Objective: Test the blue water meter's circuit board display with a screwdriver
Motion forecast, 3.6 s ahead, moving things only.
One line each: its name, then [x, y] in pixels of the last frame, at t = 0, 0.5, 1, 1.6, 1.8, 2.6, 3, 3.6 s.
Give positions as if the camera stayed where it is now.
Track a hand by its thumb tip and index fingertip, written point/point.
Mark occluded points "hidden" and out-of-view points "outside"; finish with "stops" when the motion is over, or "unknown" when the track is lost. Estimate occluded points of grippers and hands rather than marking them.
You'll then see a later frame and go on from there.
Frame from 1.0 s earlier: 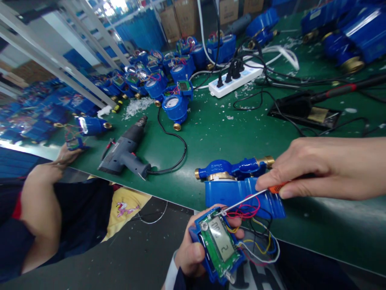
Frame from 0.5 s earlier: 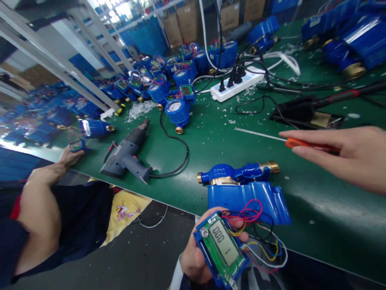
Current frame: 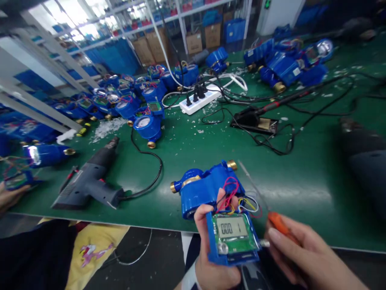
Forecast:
orange-handled screwdriver: [274, 219] [299, 193] [289, 188] stops
green LCD circuit board in blue holder: [233, 236] [260, 205] [260, 202] [257, 201] stops
blue water meter body: [208, 188] [213, 181] stops
left hand: [231, 264]/[205, 214] [260, 235]/[238, 211] [252, 217]/[243, 215] [248, 216]/[240, 212] [249, 215]/[238, 212] [243, 215]/[236, 211] [238, 215]/[231, 211] [242, 217]/[236, 211]
right hand: [264, 230]/[266, 250] [281, 203]/[292, 209] [276, 197]/[285, 204] [272, 195]/[282, 202] [273, 195]/[281, 202] [274, 197]/[282, 201] [276, 197]/[286, 204] [275, 196]/[285, 203]

